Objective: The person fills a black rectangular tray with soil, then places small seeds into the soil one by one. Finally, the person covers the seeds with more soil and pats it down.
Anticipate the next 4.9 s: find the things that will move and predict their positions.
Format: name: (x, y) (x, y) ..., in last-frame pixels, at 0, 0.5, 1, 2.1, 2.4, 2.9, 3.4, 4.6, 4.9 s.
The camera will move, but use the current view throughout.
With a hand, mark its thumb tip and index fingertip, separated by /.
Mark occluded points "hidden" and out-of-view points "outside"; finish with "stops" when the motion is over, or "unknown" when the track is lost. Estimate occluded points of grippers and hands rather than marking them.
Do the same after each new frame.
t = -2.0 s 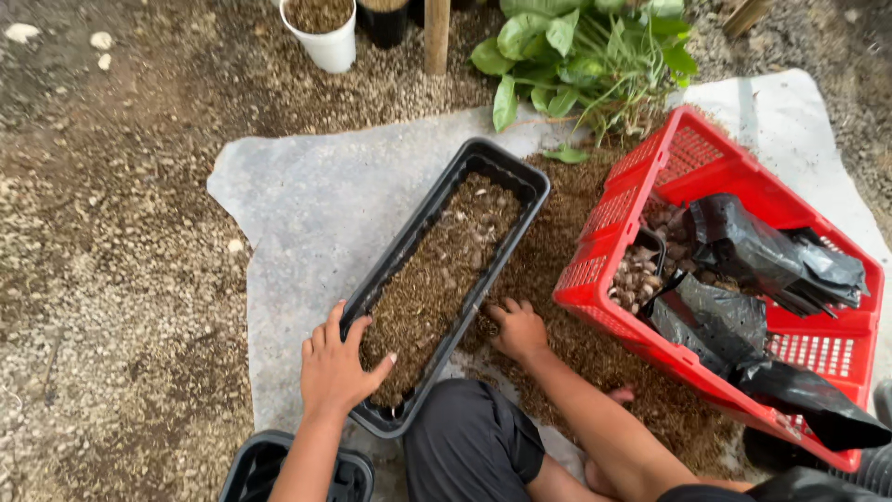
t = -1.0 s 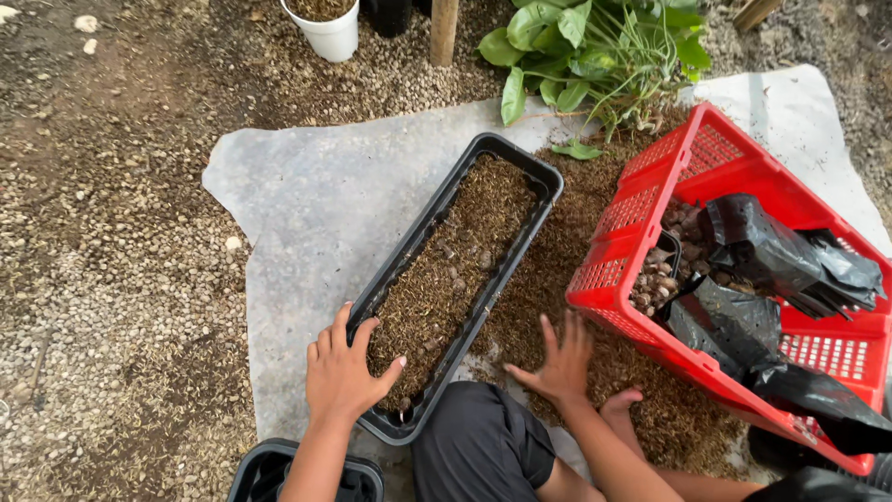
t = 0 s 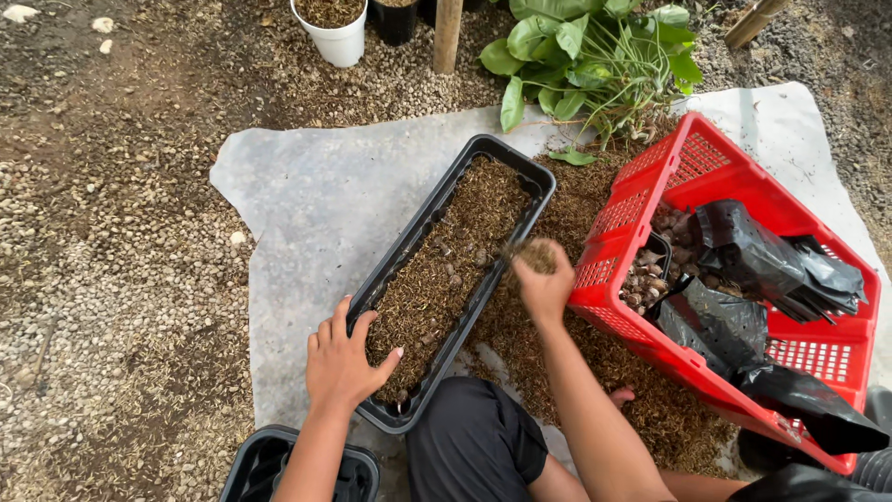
brown soil mix: (537, 258) (560, 246) (560, 246) (533, 268) (462, 239) (521, 320) (521, 320) (547, 214) (513, 314)
right hand: (517, 258)/(527, 248) (511, 295)/(527, 268) (480, 330)/(512, 264) (507, 270)/(524, 255) (480, 214)/(500, 190) (515, 193)/(513, 184) (524, 244)/(535, 224) (518, 210)/(543, 199) (481, 164)/(501, 141)

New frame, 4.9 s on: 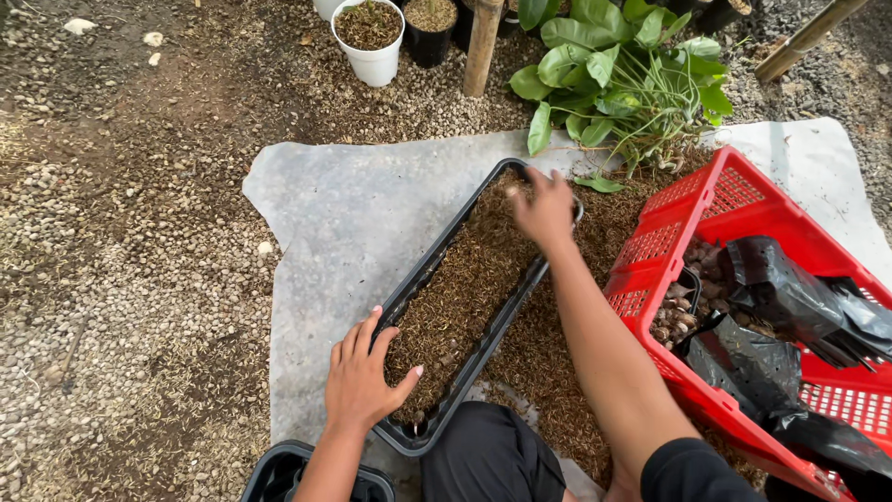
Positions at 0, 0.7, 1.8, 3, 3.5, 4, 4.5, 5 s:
brown soil mix: (537, 342) (537, 342) (538, 311) (562, 320) (562, 320) (562, 320) (518, 301) (526, 359)
left hand: (418, 368)/(398, 332) (415, 369)/(396, 335) (416, 366)/(393, 335) (419, 366)/(398, 334) (416, 358)/(394, 328) (407, 348)/(393, 330) (385, 339)/(381, 324) (387, 337)/(384, 324)
right hand: (509, 189)/(529, 167) (523, 227)/(551, 206) (518, 312)/(528, 298) (522, 352)/(571, 321) (536, 258)/(555, 245) (493, 354)/(511, 318) (498, 280)/(524, 252) (562, 277)/(569, 260)

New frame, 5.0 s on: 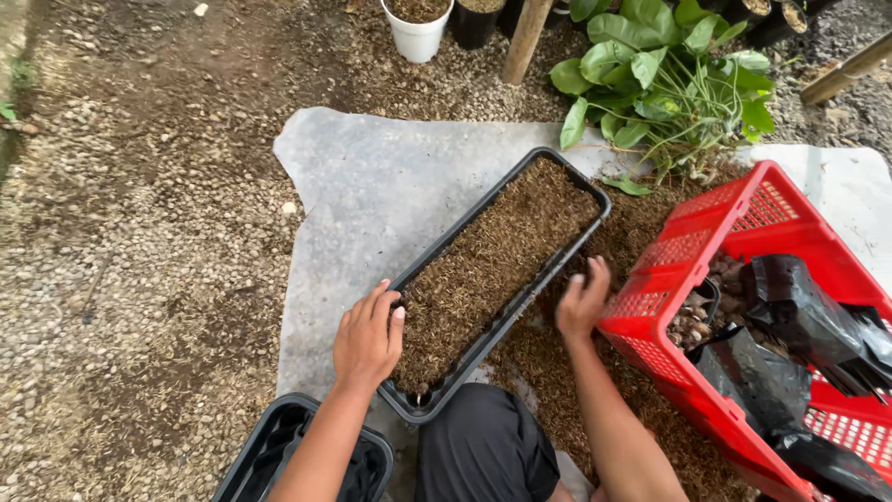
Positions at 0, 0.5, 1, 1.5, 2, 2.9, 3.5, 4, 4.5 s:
brown soil mix: (544, 342) (544, 342) (544, 342) (549, 284) (577, 298) (577, 298) (546, 266) (417, 322) (593, 278)
left hand: (402, 308)/(399, 295) (401, 308)/(397, 295) (401, 307)/(396, 296) (396, 307)/(393, 294) (401, 320)/(400, 298) (399, 318)/(400, 310) (394, 321)/(395, 316) (381, 321)/(395, 304) (382, 317)/(394, 299)
right hand: (579, 273)/(589, 257) (499, 361)/(522, 313) (489, 328)/(513, 293) (513, 278)/(544, 256) (540, 342)/(553, 319) (484, 348)/(515, 311) (519, 267)/(527, 249) (422, 330)/(413, 311) (432, 359)/(427, 354)

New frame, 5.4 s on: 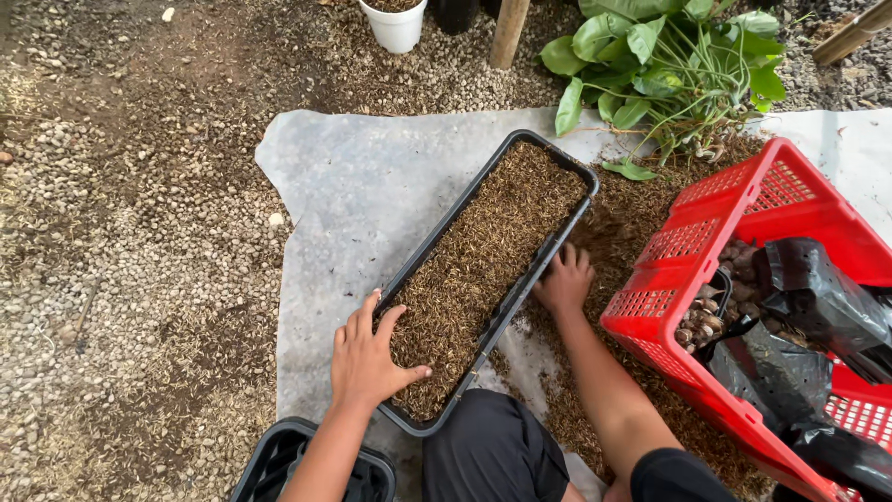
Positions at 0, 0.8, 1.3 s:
left hand: (429, 372)/(402, 308) (380, 339)/(392, 306) (383, 331)/(389, 305)
right hand: (534, 284)/(551, 250) (418, 380)/(400, 342) (510, 240)/(502, 227)

